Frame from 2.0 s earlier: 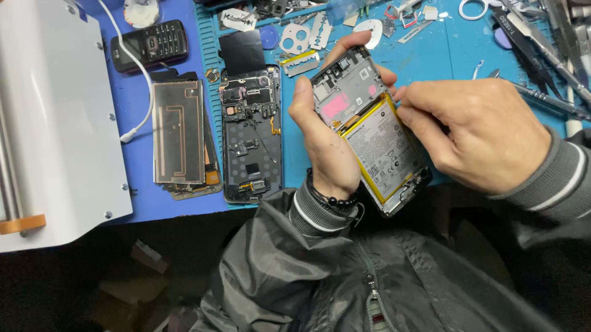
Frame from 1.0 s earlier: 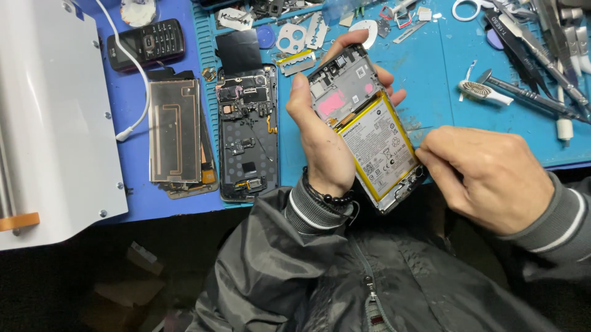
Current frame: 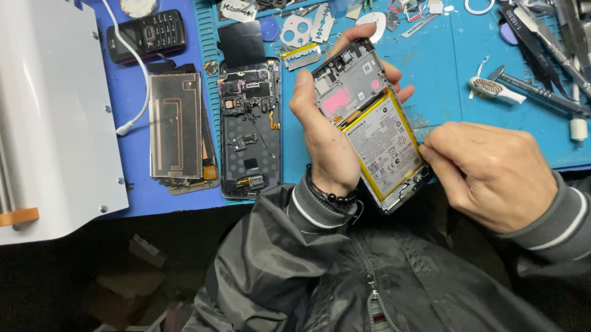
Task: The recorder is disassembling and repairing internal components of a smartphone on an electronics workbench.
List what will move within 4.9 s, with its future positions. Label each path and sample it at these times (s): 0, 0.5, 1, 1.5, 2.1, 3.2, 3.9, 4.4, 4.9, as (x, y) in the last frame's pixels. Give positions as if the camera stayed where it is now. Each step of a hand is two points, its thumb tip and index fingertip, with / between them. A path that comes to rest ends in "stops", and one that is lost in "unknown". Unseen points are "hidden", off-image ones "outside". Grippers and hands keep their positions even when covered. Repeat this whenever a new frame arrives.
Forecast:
right hand: (432, 153)/(436, 156) (434, 148)/(444, 155) (437, 147)/(440, 149) (439, 147)/(441, 148) (437, 141)/(437, 145) (431, 149)/(434, 154) (430, 149)/(433, 154) (431, 151)/(440, 154) (427, 136)/(426, 142)

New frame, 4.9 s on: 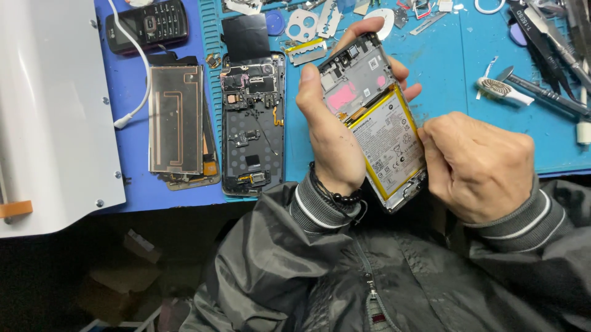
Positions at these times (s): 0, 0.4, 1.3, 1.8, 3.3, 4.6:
opened smartphone with yellow-edged battery: (373, 122) (377, 122) (376, 126) (372, 119) (398, 145) (404, 147)
double-ended metal spudger: (566, 57) (566, 57) (566, 57) hidden (580, 140) (535, 189)
left hand: (305, 65)/(375, 19) (310, 66)/(381, 18) (301, 72)/(375, 20) (284, 80)/(347, 10) (301, 133)/(354, 67) (313, 140)/(363, 82)
right hand: (433, 134)/(432, 139) (442, 151)/(441, 157) (432, 128)/(438, 139) outside (583, 132)/(547, 123) (487, 178)/(502, 160)

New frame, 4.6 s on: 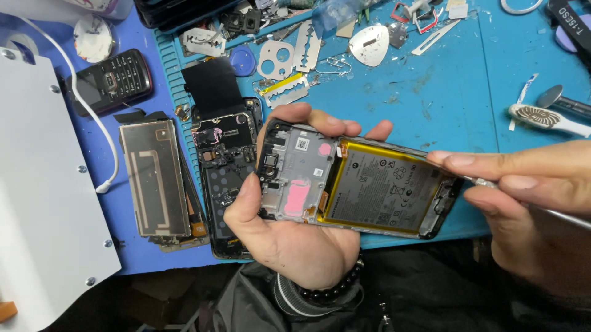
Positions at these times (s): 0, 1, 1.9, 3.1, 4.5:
opened smartphone with yellow-edged battery: (358, 180) (356, 193) (346, 202) (341, 216) (347, 204)
double-ended metal spudger: (540, 207) (544, 187) (532, 179) (548, 166) (549, 211)
left hand: (252, 180)/(304, 106) (254, 203)/(309, 118) (246, 225)/(309, 144) (243, 240)/(315, 160) (248, 221)/(312, 146)
right hand: (483, 191)/(499, 171) (472, 165)/(480, 164) (468, 176)/(435, 175) (481, 162)/(444, 174) (460, 182)/(460, 173)

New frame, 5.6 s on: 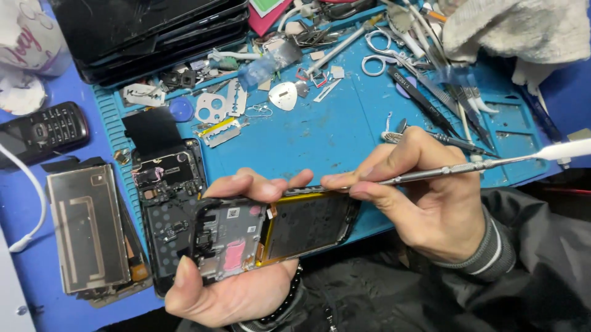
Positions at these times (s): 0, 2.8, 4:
opened smartphone with yellow-edged battery: (275, 231) (286, 223) (273, 224)
double-ended metal spudger: (448, 171) (454, 174) (419, 230)
left hand: (187, 266)/(241, 179) (178, 244)/(234, 161) (182, 242)/(237, 165)
right hand: (357, 193)/(389, 182) (450, 181)/(441, 177) (343, 213)/(358, 214)

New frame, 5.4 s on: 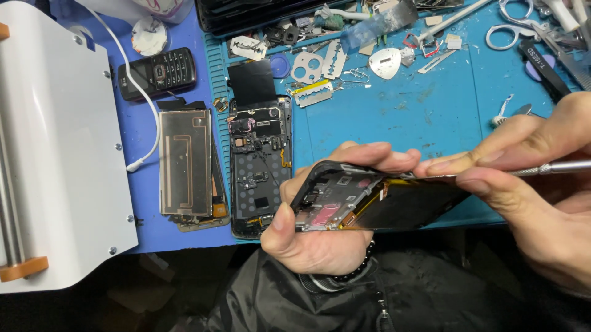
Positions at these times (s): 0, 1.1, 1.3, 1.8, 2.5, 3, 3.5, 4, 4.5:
double-ended metal spudger: (549, 168) (546, 137) (546, 135) (533, 88) (496, 79) (501, 59) (495, 57) (473, 80) (496, 61)
left hand: (284, 210)/(376, 151) (287, 209)/(378, 152) (288, 209)/(380, 151) (280, 184)/(363, 131) (286, 193)/(359, 133) (283, 182)/(358, 122) (282, 186)/(353, 126) (284, 183)/(351, 131) (287, 177)/(356, 129)
right hand: (478, 171)/(503, 150) (448, 174)/(490, 159) (444, 172)/(485, 161) (434, 144)/(452, 133) outside outside outside (589, 100)/outside outside

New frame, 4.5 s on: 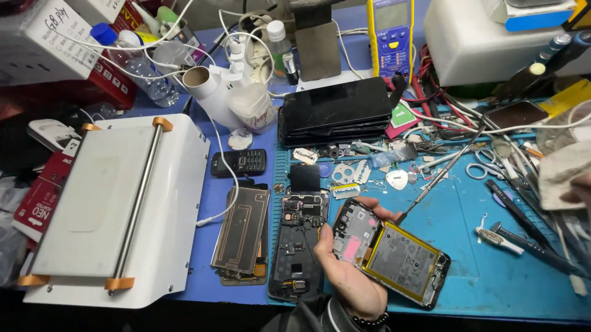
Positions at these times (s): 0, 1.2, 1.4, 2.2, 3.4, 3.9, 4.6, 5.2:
opened smartphone with yellow-edged battery: (390, 252) (387, 235) (386, 234) (389, 242) (395, 255) (393, 256) (396, 253) (387, 241)
double-ended metal spudger: (443, 172) (448, 175) (454, 175) (463, 175) (475, 179) (475, 185) (477, 185) (458, 179)
left hand: (326, 229)/(373, 202) (323, 231)/(374, 196) (324, 233)/(377, 198) (322, 232)/(378, 199) (327, 232)/(383, 206) (330, 235)/(385, 209) (332, 234)/(388, 208) (331, 227)/(380, 199)
right hand: (556, 210)/(552, 189) (420, 229)/(427, 225) (421, 237)/(422, 227) (439, 239)/(427, 229) (440, 244)/(435, 233) (438, 248)/(428, 234) (456, 256)/(436, 233) (431, 231)/(420, 221)

